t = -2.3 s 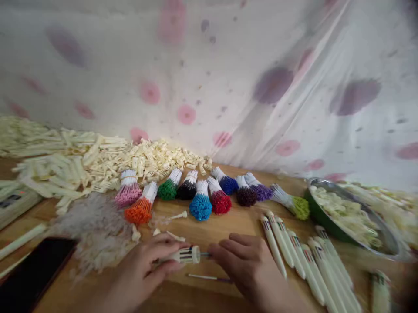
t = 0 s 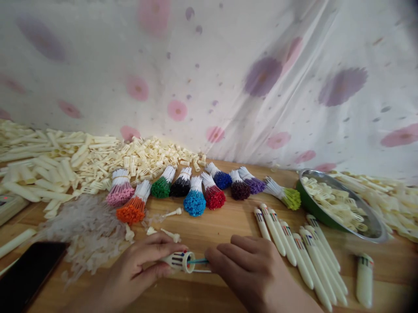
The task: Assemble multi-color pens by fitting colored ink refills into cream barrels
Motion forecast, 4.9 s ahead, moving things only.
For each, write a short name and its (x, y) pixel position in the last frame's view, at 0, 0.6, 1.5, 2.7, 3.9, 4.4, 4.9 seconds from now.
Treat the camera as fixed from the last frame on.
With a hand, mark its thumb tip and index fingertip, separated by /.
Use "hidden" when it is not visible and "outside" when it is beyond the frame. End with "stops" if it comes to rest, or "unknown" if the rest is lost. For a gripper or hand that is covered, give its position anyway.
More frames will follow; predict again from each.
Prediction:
cream multi-color pen barrel: (176, 261) (176, 260) (177, 260) (177, 259) (168, 235) (170, 236) (171, 237)
teal tweezers: (202, 262) (203, 262) (206, 255) (201, 262) (231, 237) stops
left hand: (169, 264)/(185, 248) (170, 263)/(185, 247) (172, 264)/(189, 247) (172, 263)/(189, 247) (166, 237)/(171, 225) unknown
right hand: (216, 267)/(210, 263) (214, 267)/(208, 264) (220, 260)/(210, 258) (212, 267)/(207, 268) (297, 194)/(298, 196) (278, 201)/(281, 202) (281, 196)/(285, 194)

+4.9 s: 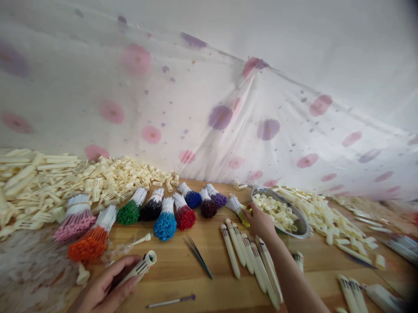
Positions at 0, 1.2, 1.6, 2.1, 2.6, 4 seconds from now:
cream multi-color pen barrel: (138, 270) (139, 271) (139, 272) (138, 271) (143, 277) (143, 281)
single yellow-green refill: hidden hidden (249, 220) (188, 246) (174, 262) (160, 273)
left hand: (132, 275)/(138, 258) (134, 278)/(141, 260) (136, 280)/(144, 262) (133, 279)/(148, 259) (137, 285)/(154, 263) (141, 287)/(156, 265)

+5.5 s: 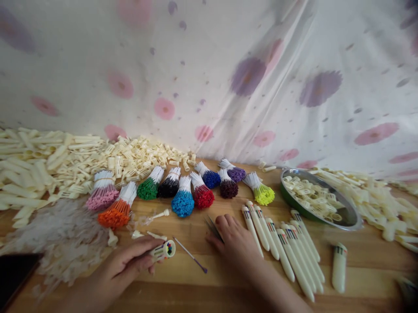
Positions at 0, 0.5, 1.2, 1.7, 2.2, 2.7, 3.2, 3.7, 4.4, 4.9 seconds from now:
cream multi-color pen barrel: (158, 253) (158, 267) (159, 272) (160, 275) (159, 275) (159, 276) (160, 277) (163, 271) (163, 272) (164, 269)
teal tweezers: (215, 230) (199, 253) (189, 257) (188, 259) (189, 260) (188, 263) (190, 263) (191, 264) (189, 268) (186, 269)
left hand: (154, 258)/(165, 241) (158, 270)/(172, 258) (153, 267)/(168, 262) (155, 267)/(169, 266) (156, 266)/(171, 268) (154, 270)/(169, 269) (156, 272)/(171, 265) (159, 275)/(175, 257) (158, 276)/(174, 260) (160, 272)/(176, 255)
right hand: (214, 231)/(217, 228) (210, 255)/(199, 246) (206, 265)/(191, 253) (206, 267)/(192, 256) (208, 269)/(191, 258) (208, 274)/(191, 260) (206, 267)/(192, 265) (211, 273)/(192, 262) (208, 275)/(192, 266) (206, 275)/(192, 266)

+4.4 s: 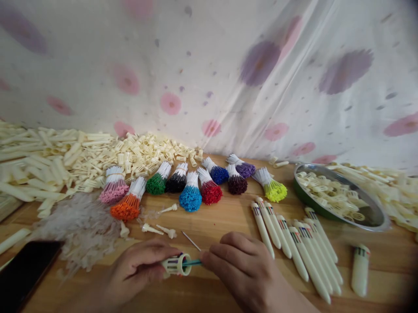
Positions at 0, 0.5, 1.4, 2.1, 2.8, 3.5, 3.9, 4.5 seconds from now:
cream multi-color pen barrel: (172, 264) (173, 261) (160, 256) (113, 224) (134, 229) (144, 239) stops
teal tweezers: (197, 263) (195, 263) (220, 222) hidden hidden hidden hidden hidden
cream pen plunger cap: (168, 209) (168, 209) (168, 209) (164, 212) (144, 238) (151, 241) (149, 239) (149, 245)
left hand: (167, 268)/(183, 253) (169, 263)/(185, 249) (159, 253)/(164, 243) (121, 226)/(127, 215) (135, 232)/(146, 223) (143, 247)/(154, 229) (146, 245)/(156, 228) (146, 245)/(157, 228)
right hand: (217, 270)/(200, 260) (215, 270)/(201, 261) (219, 224)/(225, 229) (174, 206)/(173, 208) (162, 243)/(159, 236) (163, 240)/(159, 237) (167, 231)/(171, 239) (160, 241)/(175, 250)

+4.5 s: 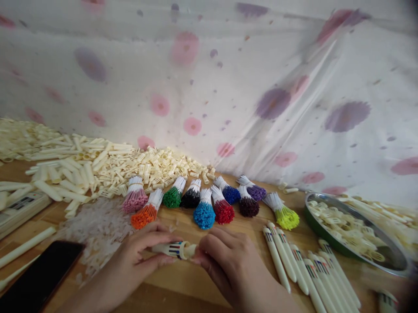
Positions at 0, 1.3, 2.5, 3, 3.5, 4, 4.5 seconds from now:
cream multi-color pen barrel: (167, 250) (168, 253) (172, 240) (176, 237) (185, 237) (182, 241) (182, 240)
cream pen plunger cap: (189, 251) (191, 254) (192, 232) (199, 228) (204, 224) (202, 231) (191, 216)
left hand: (170, 256)/(182, 239) (172, 257)/(184, 242) (167, 234)/(175, 231) (167, 243)/(169, 250) (174, 242)/(172, 251) (173, 249)/(173, 258) (185, 251)/(184, 255)
right hand: (195, 250)/(202, 263) (201, 246)/(206, 268) (191, 223)/(199, 238) (195, 218)/(199, 232) (199, 214)/(207, 227) (194, 219)/(203, 232) (193, 218)/(175, 235)

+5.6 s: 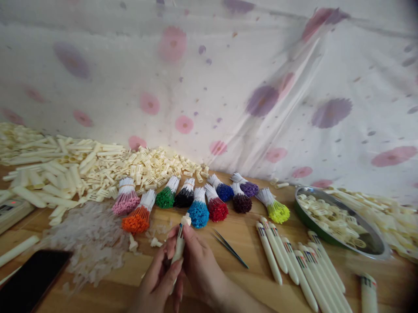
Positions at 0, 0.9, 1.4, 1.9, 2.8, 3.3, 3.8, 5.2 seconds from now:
cream multi-color pen barrel: (178, 249) (180, 255) (177, 256) (183, 255) (176, 250) (176, 251) (182, 258) (176, 251)
cream pen plunger cap: (186, 220) (187, 222) (185, 219) (193, 224) (183, 218) (183, 217) (191, 228) (183, 217)
left hand: (180, 257)/(177, 239) (182, 257)/(183, 250) (179, 259)/(178, 242) (181, 254)/(189, 256) (176, 255)/(182, 266) (173, 252)/(183, 267) (183, 262)/(187, 274) (167, 250)/(180, 272)
right hand: (183, 224)/(170, 237) (200, 207)/(176, 228) (182, 224)/(175, 228) (199, 207)/(174, 221) (183, 221)/(169, 234) (196, 215)/(170, 231) (190, 214)/(178, 230) (192, 218)/(168, 229)

